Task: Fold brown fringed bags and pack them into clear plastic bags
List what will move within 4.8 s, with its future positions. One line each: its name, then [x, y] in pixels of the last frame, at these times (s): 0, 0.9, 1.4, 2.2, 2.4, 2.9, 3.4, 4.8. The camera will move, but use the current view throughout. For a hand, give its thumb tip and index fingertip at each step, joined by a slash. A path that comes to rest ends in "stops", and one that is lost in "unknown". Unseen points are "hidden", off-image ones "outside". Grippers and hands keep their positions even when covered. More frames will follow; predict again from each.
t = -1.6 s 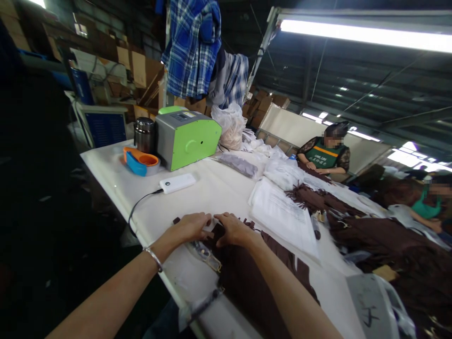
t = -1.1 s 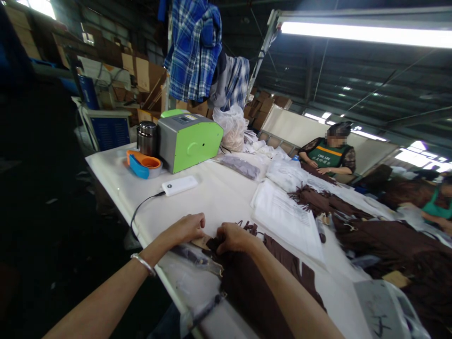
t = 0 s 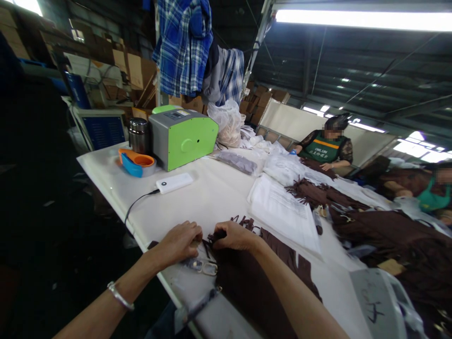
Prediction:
brown fringed bag: [251, 281] [254, 280] [261, 283] [268, 283] [270, 285] [270, 280] [275, 286] [272, 279]
left hand: [194, 249]/[199, 244] [198, 243]/[200, 242] [213, 266]/[224, 253] [237, 261]/[238, 239] [246, 288]/[245, 249] [239, 290]/[250, 279] [229, 260]/[239, 255] [237, 220]/[237, 223]
right hand: [214, 248]/[214, 241] [216, 249]/[216, 244] [235, 268]/[235, 262] [247, 243]/[249, 242] [246, 242]/[247, 240] [269, 253]/[267, 253] [254, 265]/[245, 260] [236, 267]/[243, 241]

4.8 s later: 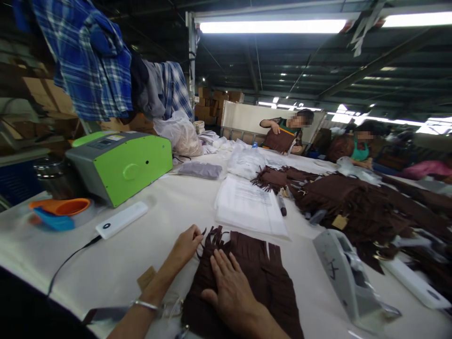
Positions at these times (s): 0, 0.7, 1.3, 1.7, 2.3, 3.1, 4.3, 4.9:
brown fringed bag: [242, 287] [236, 285] [242, 286] [241, 283] [238, 284] [239, 278] [237, 273] [231, 276]
left hand: [201, 236]/[201, 240] [204, 258]/[204, 236] [204, 272]/[208, 246] [212, 278]/[211, 247] [212, 262]/[217, 265] [221, 236]/[212, 235] [226, 247]/[232, 238] [205, 245]/[207, 241]
right hand: [201, 293]/[210, 258] [235, 265]/[230, 244] [221, 269]/[220, 272] [220, 251]/[213, 244] [235, 252]/[231, 255] [271, 237]/[267, 234] [229, 258]/[224, 245] [234, 263]/[227, 255]

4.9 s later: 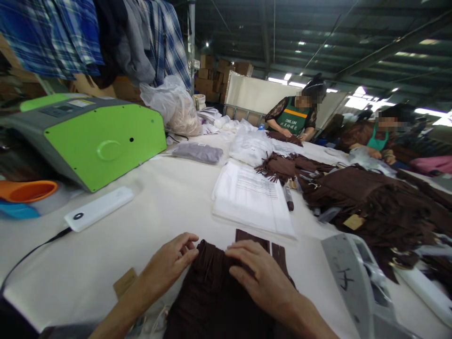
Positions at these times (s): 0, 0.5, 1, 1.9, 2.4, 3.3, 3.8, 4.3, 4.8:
brown fringed bag: [227, 294] [233, 295] [232, 299] [239, 303] [246, 292] [243, 306] [245, 315] [248, 320] [235, 318]
left hand: [196, 249]/[200, 241] [196, 284]/[204, 281] [195, 261]/[209, 263] [211, 290]/[219, 266] [248, 234]/[242, 222] outside [233, 304]/[245, 302] [232, 288]/[231, 291] [201, 285]/[201, 294]
right hand: [232, 279]/[224, 266] [235, 291]/[223, 279] [237, 320]/[225, 319] outside/[237, 338] [274, 248]/[277, 239] outside outside/[263, 323] [268, 306]/[258, 304] [252, 295]/[234, 295]

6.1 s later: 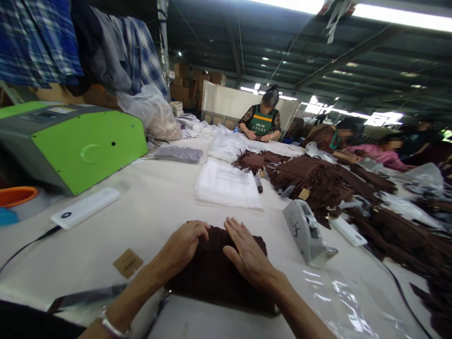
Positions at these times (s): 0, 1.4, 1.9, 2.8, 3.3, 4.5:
brown fringed bag: [220, 267] [219, 273] [219, 269] [215, 275] [223, 279] [225, 262]
left hand: [195, 235]/[205, 244] [187, 240]/[192, 233] [179, 228]/[182, 225] [97, 302]/[104, 289] outside [176, 316]/[183, 308]
right hand: [225, 251]/[224, 226] [218, 253]/[218, 230] [197, 238]/[196, 229] [200, 235]/[197, 232] outside [231, 314]/[229, 321]

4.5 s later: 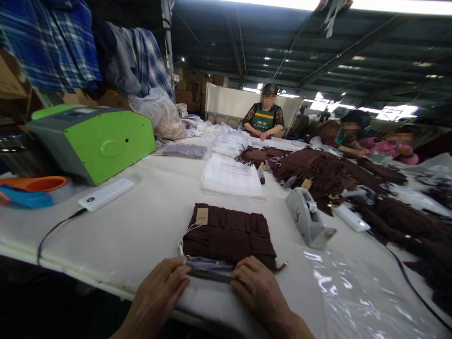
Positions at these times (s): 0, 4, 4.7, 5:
small clear plastic bag: hidden [333, 290] [238, 235] [232, 238]
left hand: [187, 276]/[193, 271] [234, 222]/[234, 220] [222, 212]/[225, 219] [231, 215]/[227, 223]
right hand: [235, 280]/[234, 285] [316, 277]/[331, 292] [241, 224]/[242, 224] [236, 234]/[235, 225]

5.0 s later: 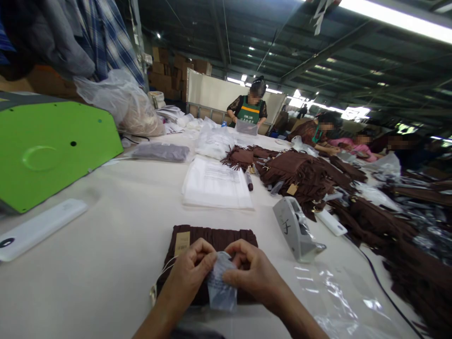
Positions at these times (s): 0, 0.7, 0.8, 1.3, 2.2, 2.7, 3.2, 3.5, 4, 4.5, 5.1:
small clear plastic bag: [222, 281] [225, 250] [227, 246] [224, 247] [225, 237] [216, 221] stops
left hand: [220, 255]/[215, 263] [214, 280]/[209, 262] [214, 278]/[215, 239] [207, 265]/[201, 272] [207, 266]/[209, 263] [211, 199]/[215, 198] [210, 192]/[212, 196] [210, 194]/[211, 192] [215, 195]/[213, 199] [198, 196]/[201, 197] [178, 184]/[178, 187]
right hand: [227, 277]/[225, 261] [231, 268]/[241, 262] [229, 268]/[236, 258] [240, 262]/[239, 254] [231, 253]/[230, 256] [226, 206]/[221, 205] [227, 198]/[226, 201] [221, 200]/[225, 198] [219, 202]/[225, 200] [241, 199]/[238, 199] [250, 198]/[254, 195]

